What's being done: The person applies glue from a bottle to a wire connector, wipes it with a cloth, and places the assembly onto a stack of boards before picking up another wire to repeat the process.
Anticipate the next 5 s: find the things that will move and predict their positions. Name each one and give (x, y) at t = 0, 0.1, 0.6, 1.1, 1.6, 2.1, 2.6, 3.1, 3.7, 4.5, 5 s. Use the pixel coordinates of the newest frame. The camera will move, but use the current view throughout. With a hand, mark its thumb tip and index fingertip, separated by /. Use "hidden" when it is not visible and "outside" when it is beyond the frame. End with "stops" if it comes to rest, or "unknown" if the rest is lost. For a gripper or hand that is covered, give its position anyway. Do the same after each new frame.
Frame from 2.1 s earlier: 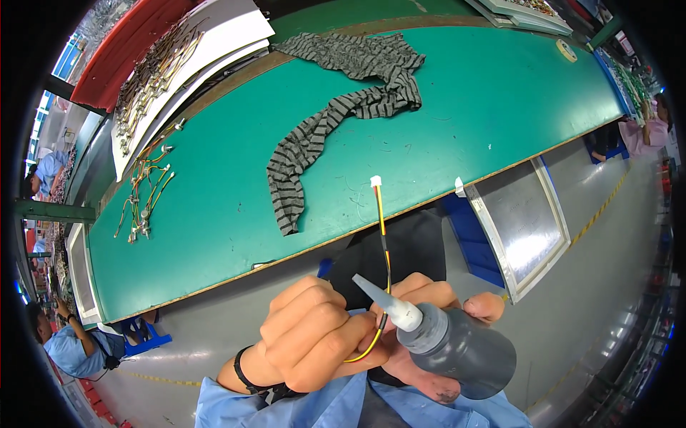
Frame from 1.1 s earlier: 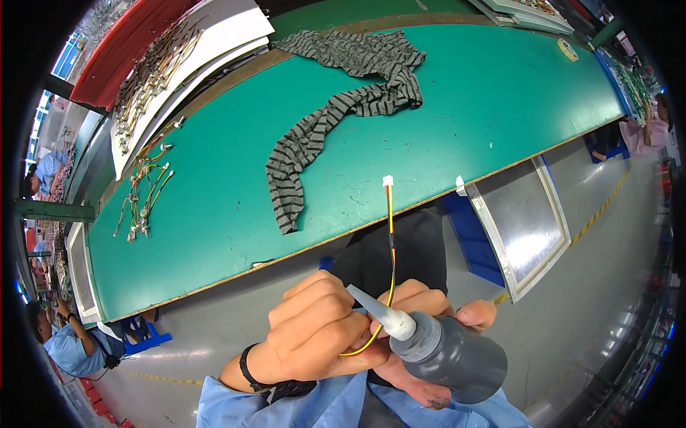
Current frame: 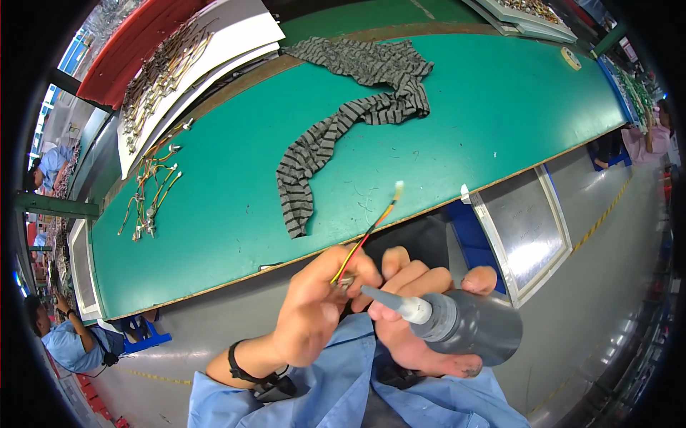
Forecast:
dark gray glue bottle: (459, 322) (463, 304) (433, 217) (375, 132) (447, 151) (412, 169) (419, 186) (416, 191) (416, 190) (419, 192) (422, 193)
potentiometer with colored wires: (360, 242) (350, 240) (343, 155) (327, 120) (342, 143) (320, 129) (291, 158) (292, 164) (297, 170) stops
left hand: (352, 310)/(364, 284) (346, 300)/(365, 270) (325, 247)/(340, 231) (332, 215)/(338, 196) (310, 201)/(306, 171) (312, 193)/(309, 167) (314, 201)/(301, 176) (321, 210)/(306, 183) (321, 220)/(307, 189) (322, 224)/(308, 192) (321, 224)/(310, 194)
right hand: (482, 380)/(467, 265) (494, 356)/(463, 242) (431, 246)/(403, 171) (386, 126)/(354, 101) (497, 162)/(429, 120) (478, 210)/(404, 130) (453, 251)/(415, 149) (450, 237)/(416, 156) (445, 225)/(417, 158) (450, 223)/(419, 163) (455, 221)/(421, 164)

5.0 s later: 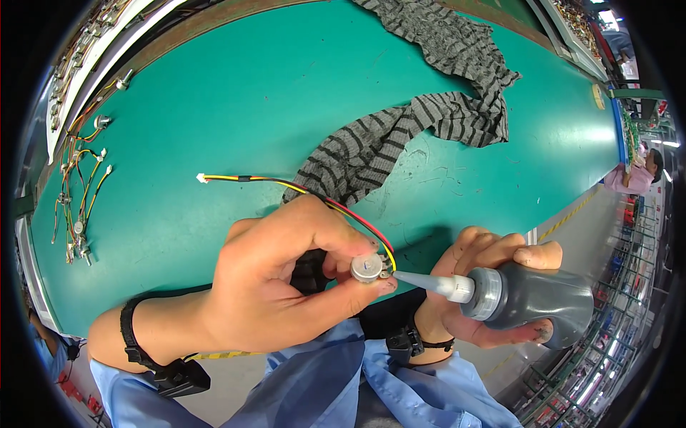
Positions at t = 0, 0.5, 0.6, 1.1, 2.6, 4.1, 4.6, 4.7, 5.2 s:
dark gray glue bottle: (518, 297) (518, 297) (517, 297) (513, 299) (518, 301) (542, 286) (486, 141) (470, 134) (556, 213)
potentiometer with colored wires: (324, 199) (325, 200) (325, 199) (334, 189) (328, 199) (337, 192) (289, 117) (292, 115) (321, 102)
left hand: (355, 289)/(353, 257) (355, 288)/(354, 257) (355, 288)/(354, 258) (359, 290)/(359, 252) (341, 291)/(343, 253) (335, 282)/(336, 229) (308, 191)/(309, 163) (315, 189)/(314, 163) (336, 206)/(338, 160)
right hand: (547, 350)/(524, 255) (546, 353)/(531, 254) (546, 350)/(527, 255) (542, 347)/(522, 254) (506, 359)/(488, 266) (560, 327)/(540, 233) (391, 161)/(426, 139) (379, 147)/(411, 137) (550, 198)/(543, 175)

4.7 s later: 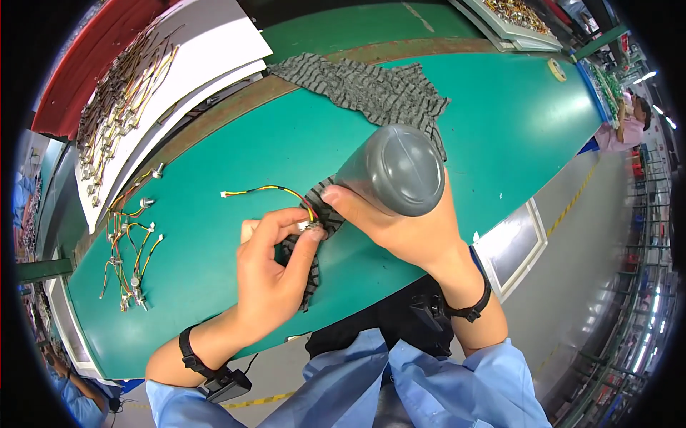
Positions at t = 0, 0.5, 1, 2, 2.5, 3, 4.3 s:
dark gray glue bottle: (394, 173) (502, 202) (481, 216) (482, 228) (485, 229) (484, 228) (502, 208)
potentiometer with colored wires: (284, 189) (294, 185) (274, 93) (141, 23) (129, 45) (119, 55) hidden
potentiometer with colored wires: (135, 185) (135, 185) (135, 185) (135, 185) (135, 185) (135, 185) (167, 213)
left hand: (309, 234)/(305, 217) (316, 241)/(310, 216) (249, 177)/(262, 147) (132, 14)/(144, 1) (115, 59)/(120, 50) (104, 63)/(107, 59) (220, 255)/(216, 243)
right hand: (336, 201)/(356, 189) (488, 193)/(485, 175) (464, 212)/(473, 190) (460, 229)/(470, 204) (461, 233)/(471, 207) (462, 229)/(473, 202) (479, 200)/(496, 186)

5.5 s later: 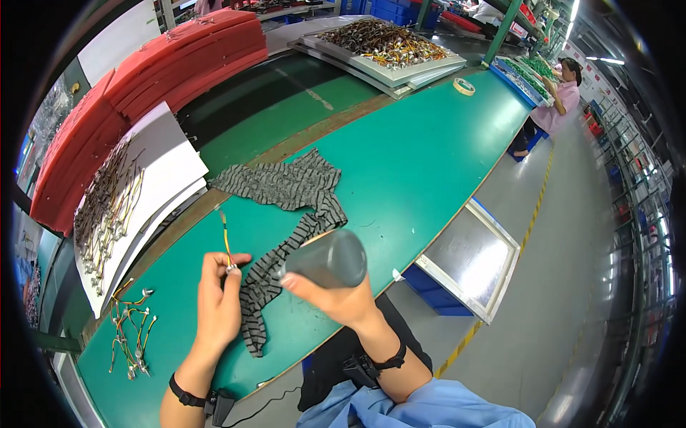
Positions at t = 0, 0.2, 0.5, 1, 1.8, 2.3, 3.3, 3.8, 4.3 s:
dark gray glue bottle: (325, 260) (307, 272) (286, 290) (347, 246) (366, 281) (348, 284) (381, 300) stops
potentiometer with colored wires: (226, 238) (241, 233) (251, 238) (277, 235) (308, 249) (286, 267) (272, 277) (275, 277) (279, 277)
left hand: (235, 271)/(235, 263) (243, 275)/(243, 266) (248, 283)/(248, 273) (259, 289)/(262, 277) (306, 317)/(303, 297) (306, 321)/(305, 302) (312, 325)/(299, 310) stops
right hand: (291, 275)/(304, 264) (271, 289)/(291, 267) (269, 298)/(287, 269) (316, 251)/(337, 239) (397, 287)/(346, 264) (349, 302)/(331, 264) (412, 322)/(376, 278) (406, 319)/(374, 278) (406, 318)/(375, 277)

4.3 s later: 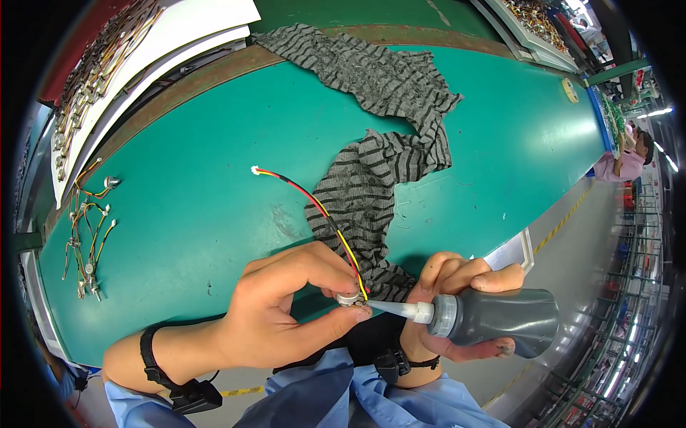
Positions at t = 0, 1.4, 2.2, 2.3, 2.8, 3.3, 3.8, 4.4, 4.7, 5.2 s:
dark gray glue bottle: (480, 318) (485, 319) (488, 318) (488, 318) (489, 318) (506, 305) (500, 298) (497, 285) (499, 288) (508, 296)
potentiometer with colored wires: (326, 214) (326, 223) (329, 226) (330, 226) (340, 220) (348, 213) (276, 94) (126, 15) outside outside
left hand: (357, 314)/(352, 291) (342, 318)/(347, 292) (347, 320)/(332, 286) (347, 320)/(332, 286) (343, 314)/(331, 284) (342, 310)/(339, 273) (209, 215)/(226, 183) (90, 43)/(104, 26) unknown
right hand: (509, 359)/(483, 279) (486, 375)/(482, 279) (444, 374)/(480, 282) (447, 374)/(478, 282) (459, 369)/(477, 278) (524, 369)/(505, 272) (521, 340)/(493, 257) (523, 308)/(494, 245) (525, 307)/(494, 249) (536, 320)/(496, 260)

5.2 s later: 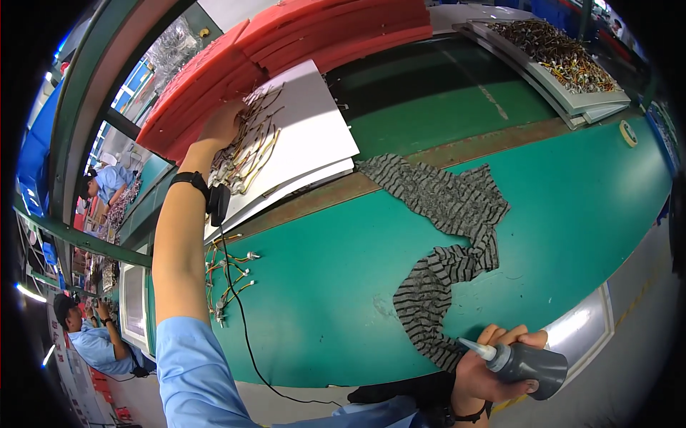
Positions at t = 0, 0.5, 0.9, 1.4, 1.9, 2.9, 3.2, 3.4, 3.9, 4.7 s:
dark gray glue bottle: (522, 366) (547, 364) (524, 416) outside outside outside outside outside (420, 427) (393, 402)
left hand: (237, 118)/(246, 109) (249, 133)/(255, 119) outside outside outside outside outside outside outside (342, 408)/(333, 406)
right hand: (535, 385)/(524, 338) (571, 378)/(553, 337) (554, 410)/(532, 401) outside outside outside outside outside/(476, 426) outside/(425, 401) (430, 413)/(387, 374)

